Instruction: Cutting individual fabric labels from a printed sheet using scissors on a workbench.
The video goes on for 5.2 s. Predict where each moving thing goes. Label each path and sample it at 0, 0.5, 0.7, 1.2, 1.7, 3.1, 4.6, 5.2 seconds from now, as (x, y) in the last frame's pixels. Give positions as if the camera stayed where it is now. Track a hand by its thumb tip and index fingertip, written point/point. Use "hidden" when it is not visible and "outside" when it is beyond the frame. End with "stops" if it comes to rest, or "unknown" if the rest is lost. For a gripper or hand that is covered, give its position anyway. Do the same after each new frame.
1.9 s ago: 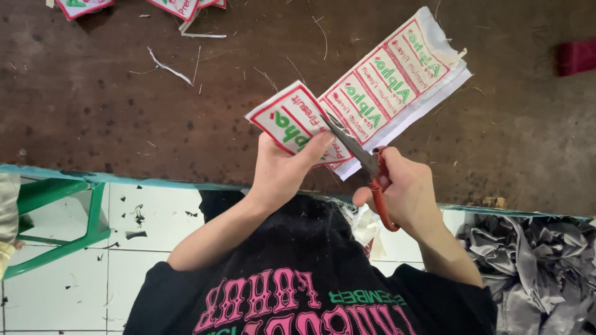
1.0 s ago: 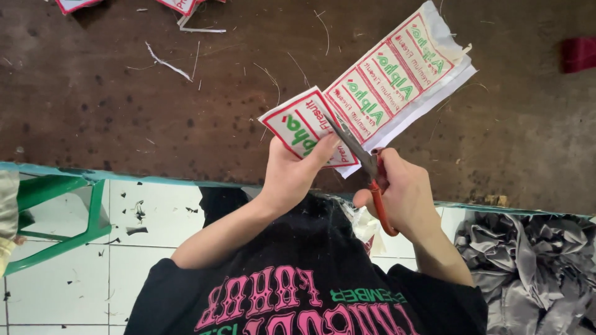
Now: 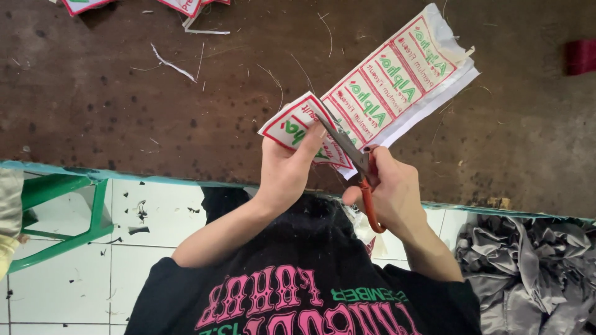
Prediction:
red-handled scissors: (360, 164) (356, 158) (356, 159) (360, 162) (359, 160) (355, 159) stops
left hand: (322, 126)/(329, 118) (316, 126)/(320, 118) (319, 128)/(320, 120) (321, 128)/(324, 120) (319, 129)/(320, 117) (320, 131)/(320, 124) (322, 128)/(318, 125) (330, 132)/(327, 126)
right hand: (340, 205)/(371, 174) (330, 200)/(365, 164) (326, 199)/(363, 171) (341, 206)/(369, 169) (338, 205)/(368, 171) (332, 200)/(365, 158) (327, 196)/(360, 161) (328, 192)/(355, 168)

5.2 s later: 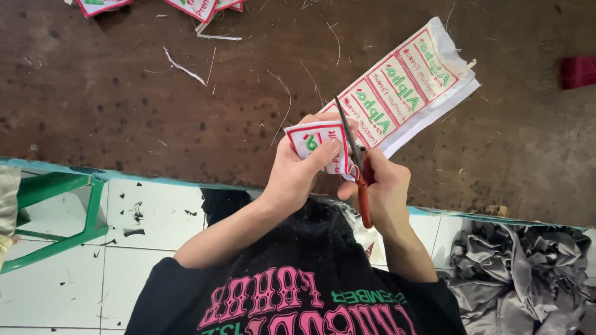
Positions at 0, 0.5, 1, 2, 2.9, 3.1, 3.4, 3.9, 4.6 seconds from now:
red-handled scissors: (359, 163) (392, 168) (399, 176) (398, 181) (386, 175) (381, 176) (378, 173) (375, 173) (380, 163)
single Alpha fabric label: (320, 147) (318, 151) (334, 160) (329, 166) (327, 171) (328, 178) (326, 180) (326, 180) (329, 187)
left hand: (342, 139)/(339, 133) (335, 140)/(348, 131) (347, 155)/(378, 155) (351, 162)/(356, 172) (335, 154)/(341, 162) (347, 160)/(357, 164) (346, 163)/(362, 164) (347, 161)/(346, 176) (358, 192)/(350, 174)
right hand: (333, 198)/(359, 174) (372, 210)/(403, 171) (379, 217)/(421, 183) (376, 222)/(416, 188) (362, 212)/(409, 186) (357, 208)/(392, 177) (382, 193)/(393, 180) (354, 216)/(389, 181) (357, 172)/(362, 168)

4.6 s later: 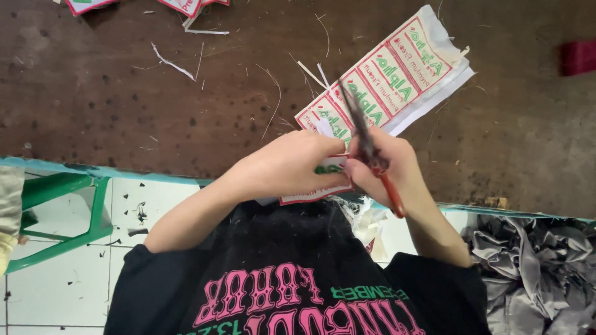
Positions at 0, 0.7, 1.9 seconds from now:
red-handled scissors: (370, 153) (424, 134) (393, 165)
single Alpha fabric label: (319, 178) (340, 140) (313, 131)
left hand: (348, 182)/(340, 165) (387, 161)/(392, 128) (353, 138)/(356, 148)
right hand: (347, 162)/(352, 158) (379, 140)/(374, 145) (365, 202)/(406, 178)

